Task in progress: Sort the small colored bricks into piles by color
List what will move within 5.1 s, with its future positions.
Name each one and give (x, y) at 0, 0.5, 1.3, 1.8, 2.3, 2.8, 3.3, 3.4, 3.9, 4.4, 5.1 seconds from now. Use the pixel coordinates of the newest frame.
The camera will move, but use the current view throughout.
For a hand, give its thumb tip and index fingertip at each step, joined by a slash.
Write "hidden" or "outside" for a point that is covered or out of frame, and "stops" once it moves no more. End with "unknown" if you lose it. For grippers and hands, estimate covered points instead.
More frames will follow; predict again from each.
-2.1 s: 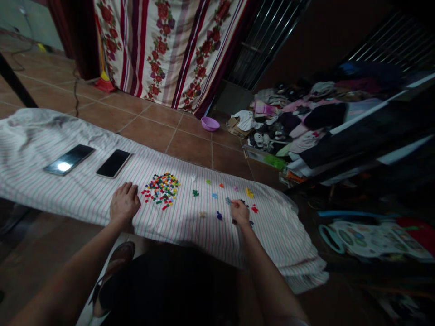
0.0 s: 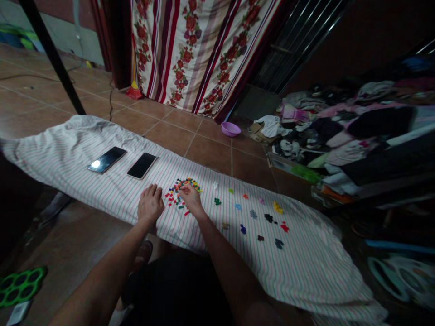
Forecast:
dark gray brick: (179, 190) (194, 194) (235, 211) (286, 250) (286, 249) (280, 245) (280, 245) (280, 245) (280, 245) hidden hidden
right hand: (179, 192)/(180, 190) (190, 195)/(193, 193) (232, 211)/(231, 209) (285, 249)/(285, 249) (285, 251)/(283, 247) (286, 249)/(284, 247) (226, 215)/(221, 210) (209, 211)/(204, 207) (181, 198)/(176, 198) stops

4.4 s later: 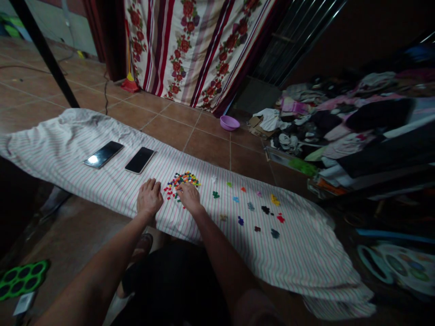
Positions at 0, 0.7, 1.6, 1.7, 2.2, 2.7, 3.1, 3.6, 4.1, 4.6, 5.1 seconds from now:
dark brown brick: hidden (176, 187) (203, 199) (209, 200) (253, 215) (273, 229) (256, 225) (267, 239) (262, 236) (261, 234) (260, 230)
right hand: (178, 191)/(176, 190) (177, 190)/(175, 189) (201, 198)/(200, 199) (206, 200)/(204, 199) (251, 215)/(248, 212) (275, 228)/(270, 226) (253, 227)/(248, 223) (264, 240)/(261, 236) (260, 238)/(258, 235) (257, 236)/(258, 232) (256, 232)/(256, 226)

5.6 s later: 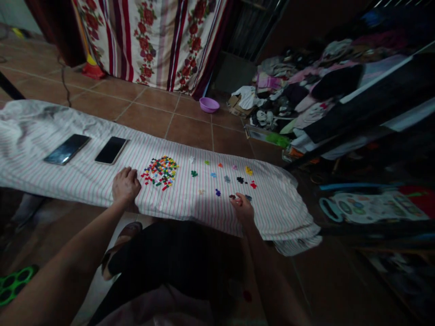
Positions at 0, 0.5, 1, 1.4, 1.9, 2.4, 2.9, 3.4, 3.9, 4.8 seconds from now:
white brick: hidden hidden hidden hidden hidden (171, 168) (182, 168) (196, 161) stops
right hand: (233, 199)/(235, 196) (187, 192)/(182, 189) (174, 181)/(170, 178) (176, 175)/(172, 173) (171, 172)/(168, 171) (170, 171)/(167, 170) (182, 169)/(181, 168) (198, 164)/(195, 163) (197, 164)/(195, 161) (176, 183)/(172, 180)

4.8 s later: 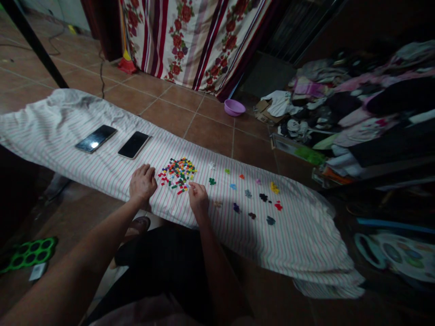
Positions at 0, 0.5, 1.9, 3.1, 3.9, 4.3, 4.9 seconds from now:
pink brick: hidden (184, 186) (185, 184) (260, 183) stops
right hand: (192, 188)/(188, 184) (185, 187)/(186, 184) (187, 185)/(187, 184) (260, 185)/(257, 185) (265, 184)/(261, 183) (266, 184)/(262, 181) (183, 193)/(181, 190)

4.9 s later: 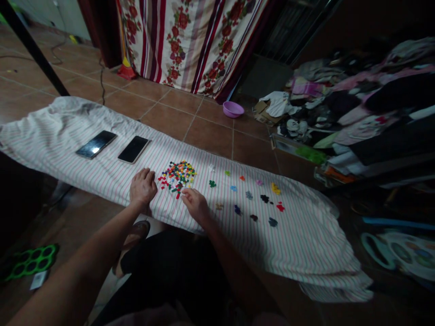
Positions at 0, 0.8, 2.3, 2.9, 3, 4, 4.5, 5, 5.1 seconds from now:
red brick: (178, 196) (176, 195) (286, 208) hidden hidden (282, 207) (282, 207) (282, 207) hidden
right hand: (183, 196)/(181, 194) (175, 197)/(174, 191) (290, 215)/(286, 207) (274, 208)/(268, 201) (274, 207)/(268, 200) (261, 208)/(255, 201) (190, 195)/(184, 191) (184, 195)/(180, 190) (183, 195)/(180, 191)

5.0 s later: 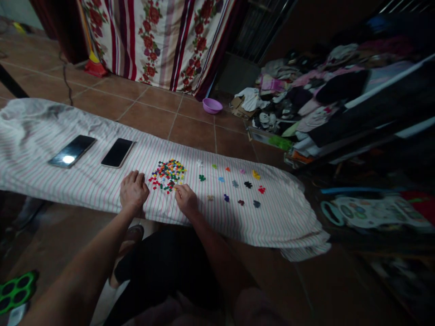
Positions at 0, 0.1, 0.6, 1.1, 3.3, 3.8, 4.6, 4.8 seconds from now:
yellow brick: (175, 187) (174, 189) (178, 187) (184, 185) (260, 177) stops
right hand: (177, 192)/(172, 188) (175, 192)/(172, 189) (178, 192)/(176, 190) (187, 190)/(183, 187) (268, 180)/(264, 175) (234, 194)/(227, 189) (215, 210)/(210, 207) (215, 211)/(209, 207)

